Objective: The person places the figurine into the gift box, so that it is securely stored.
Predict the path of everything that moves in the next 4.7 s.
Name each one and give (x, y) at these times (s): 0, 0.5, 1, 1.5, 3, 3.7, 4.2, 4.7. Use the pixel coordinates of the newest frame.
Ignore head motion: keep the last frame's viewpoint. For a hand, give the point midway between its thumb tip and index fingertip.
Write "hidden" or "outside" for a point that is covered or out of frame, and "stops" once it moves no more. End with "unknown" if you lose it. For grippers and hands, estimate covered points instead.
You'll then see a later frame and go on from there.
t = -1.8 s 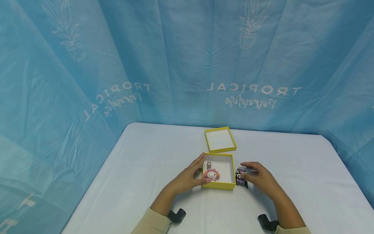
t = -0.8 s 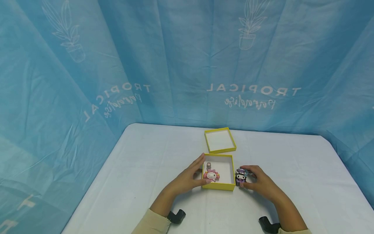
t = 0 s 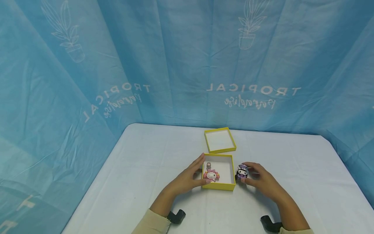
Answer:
black and purple figurine: (242, 172) (244, 169) (244, 165) (245, 164) (242, 161) (241, 163) (240, 161) (238, 161)
right hand: (235, 170) (236, 166) (237, 161) (237, 159) (238, 157) (234, 156) (231, 160) (229, 161)

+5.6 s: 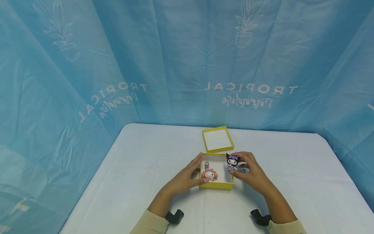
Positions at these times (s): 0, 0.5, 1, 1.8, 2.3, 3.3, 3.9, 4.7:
black and purple figurine: (232, 162) (230, 164) (230, 165) (226, 164) (224, 164) stops
right hand: (224, 163) (222, 164) (222, 164) (218, 164) stops

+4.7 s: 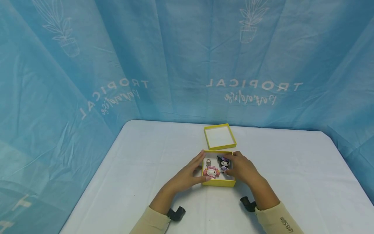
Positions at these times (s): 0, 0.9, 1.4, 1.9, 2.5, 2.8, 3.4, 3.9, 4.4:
right hand: (218, 164) (217, 162) (218, 157) (225, 154) (232, 156) (234, 159) (236, 164) (237, 166) (237, 168)

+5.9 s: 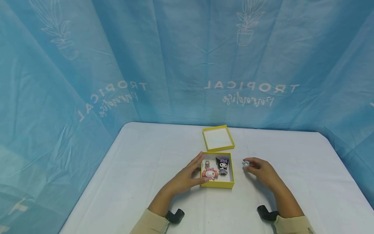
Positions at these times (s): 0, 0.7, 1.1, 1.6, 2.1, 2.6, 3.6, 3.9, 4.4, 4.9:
small light blue figurine: (246, 164) (247, 160) (248, 158) (247, 158) (246, 159) (244, 158) (236, 164) (234, 165) (230, 168) (226, 172)
right hand: (237, 163) (241, 160) (239, 156) (238, 156) (237, 157) (236, 158) (229, 163) (227, 164) (223, 167) (218, 173)

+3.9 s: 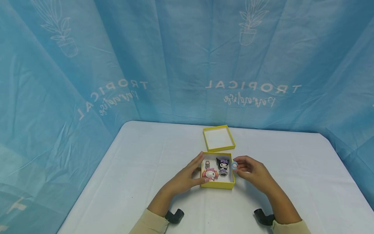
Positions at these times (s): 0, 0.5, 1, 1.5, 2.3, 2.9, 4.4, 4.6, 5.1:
small light blue figurine: (234, 166) (231, 168) (227, 173) (225, 175) (224, 176) (224, 177) stops
right hand: (228, 165) (224, 167) (219, 173) (218, 174) (217, 177) (217, 177) (217, 177) (217, 176) (216, 173)

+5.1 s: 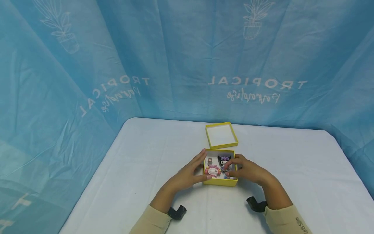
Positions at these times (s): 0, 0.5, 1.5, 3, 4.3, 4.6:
left hand: (203, 163) (203, 163) (195, 144) (197, 137) (199, 135) (199, 133)
right hand: (218, 170) (218, 167) (228, 145) (231, 139) stops

